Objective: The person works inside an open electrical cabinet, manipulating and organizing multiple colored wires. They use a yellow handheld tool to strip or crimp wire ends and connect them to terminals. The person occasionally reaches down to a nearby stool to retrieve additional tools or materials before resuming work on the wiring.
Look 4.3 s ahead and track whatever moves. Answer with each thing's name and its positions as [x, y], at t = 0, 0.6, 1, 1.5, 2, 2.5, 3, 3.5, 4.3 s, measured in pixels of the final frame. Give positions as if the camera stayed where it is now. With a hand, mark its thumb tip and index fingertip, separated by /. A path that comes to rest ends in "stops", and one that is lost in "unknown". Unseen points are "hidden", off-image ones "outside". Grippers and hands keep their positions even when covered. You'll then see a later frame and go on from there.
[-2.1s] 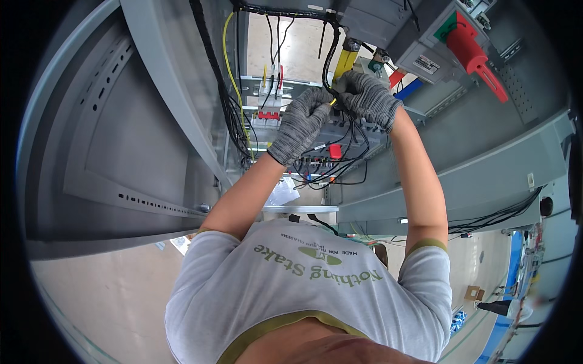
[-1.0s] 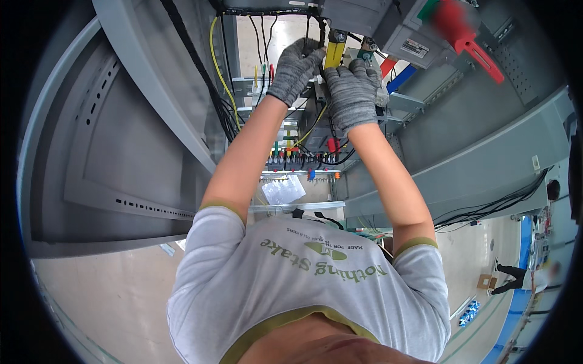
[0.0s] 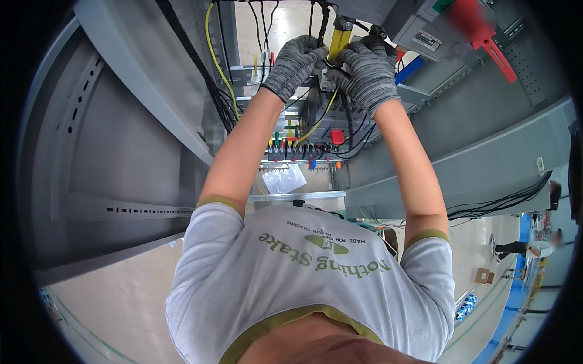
black spiral cable wrap: [347, 111] [318, 84] [333, 108] [346, 114] [315, 102] [331, 114] [314, 119] [320, 94] [318, 83]
left hand: [329, 49]/[324, 50] [324, 59]/[320, 54] [323, 60]/[320, 56] [325, 61]/[324, 59] [330, 60]/[327, 58] [326, 60]/[324, 58] [324, 56]/[326, 59] [328, 62]/[328, 59] [326, 42]/[323, 42]
right hand: [338, 71]/[340, 56] [344, 71]/[337, 57] [361, 61]/[351, 50] [351, 74]/[347, 62] [334, 77]/[345, 69] [345, 74]/[335, 62] [337, 77]/[329, 80] [322, 116]/[318, 108] [342, 70]/[336, 56]

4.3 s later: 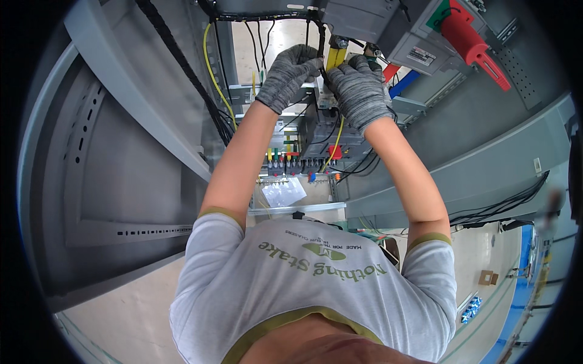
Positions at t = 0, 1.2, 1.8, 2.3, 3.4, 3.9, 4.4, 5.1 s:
bundle of black and yellow wires: [325, 78] [324, 85] [331, 83] [332, 82] [331, 89] [329, 90] [331, 90] [334, 89]
black spiral cable wrap: [316, 100] [338, 109] [333, 98] [337, 108] [314, 106] hidden hidden [316, 127]
left hand: [323, 60]/[320, 59] [319, 73]/[315, 74] [325, 74]/[321, 73] [324, 78]/[320, 74] [333, 110]/[310, 93] [332, 106]/[324, 96] [328, 105]/[324, 95] [332, 89]/[331, 81]
right hand: [340, 87]/[333, 73] [339, 89]/[330, 76] [348, 89]/[347, 72] [344, 86]/[344, 74] [341, 91]/[344, 86] stops

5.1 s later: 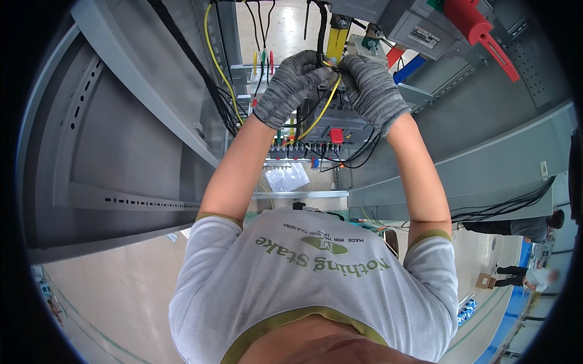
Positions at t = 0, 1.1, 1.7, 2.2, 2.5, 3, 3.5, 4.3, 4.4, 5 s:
bundle of black and yellow wires: [334, 70] [342, 69] [348, 70] [348, 67] [344, 72] [339, 72] [322, 74] [323, 74] stops
black spiral cable wrap: [314, 107] hidden hidden hidden hidden [326, 104] [312, 106] [356, 121] [356, 116] [366, 48]
left hand: [331, 69]/[331, 62] [328, 64]/[322, 48] [333, 73]/[340, 58] [336, 70]/[340, 55] [333, 74]/[338, 60] [324, 73]/[333, 58] [316, 76]/[310, 65] [311, 71]/[313, 62] [317, 71]/[318, 62] [322, 65]/[331, 59]
right hand: [344, 75]/[342, 65] [344, 74]/[335, 73] [349, 79]/[340, 87] [347, 74]/[344, 69] [329, 96]/[320, 96] [352, 80]/[345, 63] [331, 72]/[332, 69] [326, 67]/[327, 60] [325, 65]/[325, 59] [321, 56]/[329, 78]

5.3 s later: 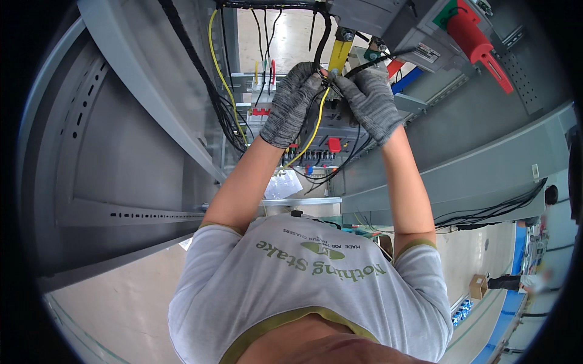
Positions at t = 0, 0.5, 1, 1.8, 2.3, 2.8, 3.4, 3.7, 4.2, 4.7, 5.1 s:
black spiral cable wrap: [372, 62] [311, 122] [374, 110] [350, 57] [352, 90] [353, 121] [310, 138] [331, 123] [367, 99] [373, 87] [368, 107]
left hand: [320, 76]/[326, 73] [319, 89]/[313, 84] [318, 83]/[323, 78] [330, 85]/[331, 79] [332, 104]/[319, 97] [322, 94]/[324, 87] [322, 87]/[320, 80] [321, 80]/[314, 81] [345, 132]/[340, 111] [325, 92]/[329, 78] [342, 132]/[342, 120]
right hand: [335, 78]/[344, 87] [331, 81]/[333, 76] [336, 76]/[334, 75] [341, 81]/[341, 89] [330, 84]/[330, 83] [334, 89]/[330, 82] [333, 86]/[334, 80] [325, 88]/[329, 82] [334, 81]/[330, 80] [331, 80]/[324, 80] [337, 82]/[337, 79]

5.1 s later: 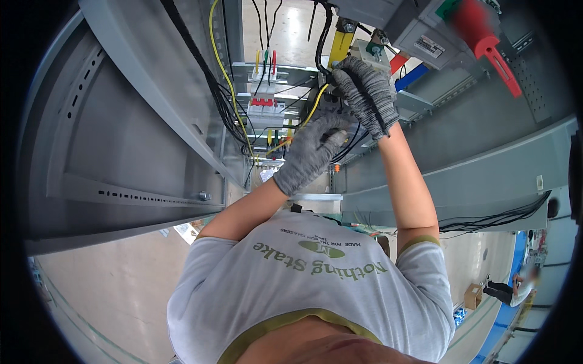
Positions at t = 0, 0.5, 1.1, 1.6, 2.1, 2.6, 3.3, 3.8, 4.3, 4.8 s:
bundle of black and yellow wires: [329, 80] [328, 76] [330, 77] [328, 81] [333, 82] [316, 72] hidden hidden hidden hidden
black spiral cable wrap: [370, 102] [311, 106] [354, 117] [299, 86] [335, 122] [306, 86] hidden hidden hidden hidden
left hand: [341, 126]/[342, 113] [327, 84]/[318, 73] [327, 94]/[327, 77] [315, 96]/[313, 102] [340, 104]/[325, 84] [295, 96]/[297, 90] [269, 233]/[269, 228] [246, 281]/[245, 273] [248, 279]/[248, 272] [249, 263]/[248, 261]
right hand: [338, 74]/[339, 71] [335, 80]/[334, 68] [331, 83]/[332, 70] [329, 81]/[328, 71] [336, 73]/[333, 71] [326, 69]/[326, 63] [347, 198]/[346, 194] [288, 251]/[287, 251] [286, 237]/[285, 238] [297, 231]/[299, 229]

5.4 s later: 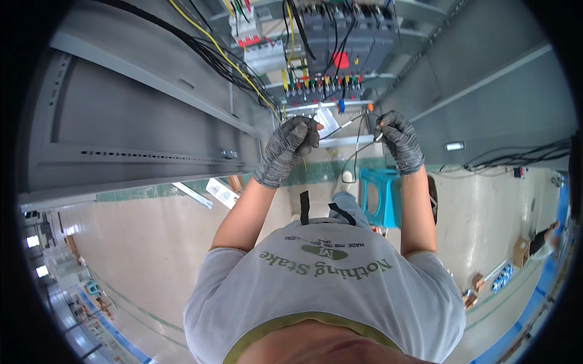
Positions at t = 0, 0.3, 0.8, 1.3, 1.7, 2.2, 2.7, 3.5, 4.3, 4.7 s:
black wire with white label sleeves: [357, 136] [375, 94] [371, 86] [361, 81] [368, 82] [372, 81] [342, 92] [397, 80] [379, 71] [350, 54]
left hand: [304, 123]/[318, 128] [332, 102]/[341, 110] [331, 70]/[336, 84] [346, 73]/[349, 77] [370, 81]/[371, 79] [387, 90]/[387, 90] [316, 57]/[316, 67] [322, 62]/[341, 74] [376, 112]/[372, 98] [325, 88]/[322, 78]
right hand: [384, 127]/[383, 123] [401, 97]/[399, 94] [393, 84]/[390, 82] [365, 87]/[362, 76] [372, 97]/[376, 80] [380, 101]/[390, 91] [397, 77]/[385, 73] [440, 48]/[415, 25] [421, 39]/[404, 27] [388, 42]/[377, 34]

